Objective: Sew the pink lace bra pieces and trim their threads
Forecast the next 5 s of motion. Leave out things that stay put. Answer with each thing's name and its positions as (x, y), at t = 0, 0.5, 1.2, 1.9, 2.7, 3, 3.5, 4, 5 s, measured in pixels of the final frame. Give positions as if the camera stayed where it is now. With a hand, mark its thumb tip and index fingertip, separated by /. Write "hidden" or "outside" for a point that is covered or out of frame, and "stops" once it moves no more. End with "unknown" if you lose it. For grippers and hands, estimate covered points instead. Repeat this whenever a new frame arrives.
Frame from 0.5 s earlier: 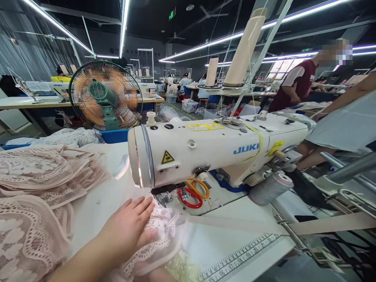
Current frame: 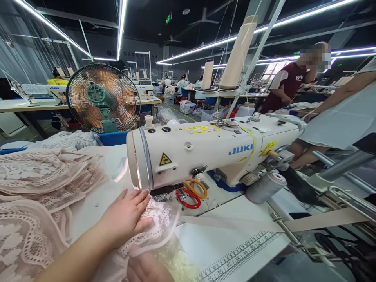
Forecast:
pink lace bra piece: (150, 233) (125, 247) (124, 246) (119, 247) (112, 247) (108, 241) (108, 244) (106, 239) (138, 238)
left hand: (152, 220)/(150, 200) (131, 248)/(145, 246) (150, 258)/(167, 247) (142, 220)/(156, 217) (135, 199)/(145, 198) (116, 180)/(125, 185) (133, 164)/(123, 179) unknown

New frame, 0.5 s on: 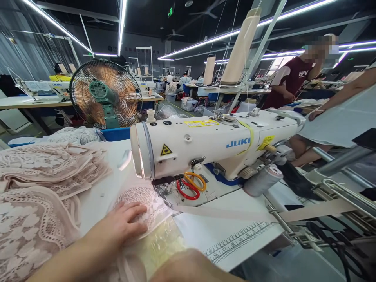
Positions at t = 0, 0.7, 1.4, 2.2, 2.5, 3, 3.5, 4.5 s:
pink lace bra piece: (129, 231) (128, 230) (123, 232) (117, 231) (114, 226) (114, 227) (112, 223) (140, 223)
left hand: (134, 233)/(147, 231) (152, 241)/(167, 232) (144, 208)/(157, 206) (138, 190)/(147, 189) (120, 171)/(128, 176) (136, 154)/(127, 168) unknown
right hand: (165, 274)/(154, 270) (180, 235)/(166, 233) (166, 207)/(164, 211) (171, 209)/(165, 210) (172, 221)/(164, 219) (169, 218)/(159, 217) (172, 215)/(164, 215) (167, 234)/(167, 233)

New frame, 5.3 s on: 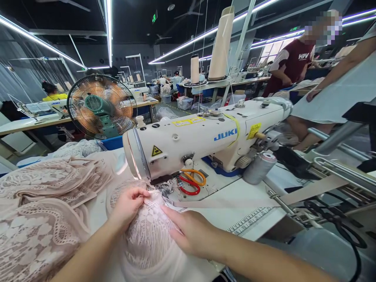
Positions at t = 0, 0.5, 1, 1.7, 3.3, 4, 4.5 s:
pink lace bra piece: (147, 227) (151, 227) (153, 226) (152, 224) (158, 223) (153, 210) (146, 203)
left hand: (145, 199)/(148, 196) (148, 206)/(153, 204) (151, 197)/(152, 201) (142, 247)/(143, 208) (144, 206)/(145, 191) (168, 247)/(172, 242) (167, 256)/(172, 236)
right hand: (172, 233)/(162, 207) (174, 227)/(169, 221) (173, 219)/(168, 215) (183, 230)/(180, 228) (193, 234)/(175, 220) (203, 243)/(191, 245) (191, 233)/(182, 231)

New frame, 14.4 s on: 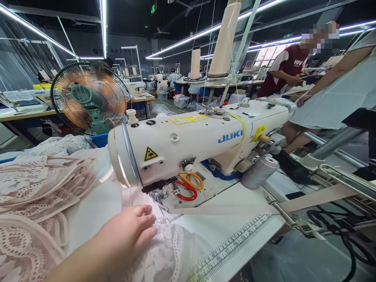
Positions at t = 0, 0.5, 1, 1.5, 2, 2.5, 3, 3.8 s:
pink lace bra piece: (159, 251) (156, 243) (151, 233) (132, 237) (123, 230) (116, 242) (113, 249) (109, 228)
left hand: (153, 227)/(156, 226) (154, 227)/(152, 208) (151, 216)/(147, 200) (121, 226)/(141, 212) (152, 247)/(164, 236) (148, 223)/(157, 219) (142, 205)/(151, 203) (135, 237)/(134, 244)

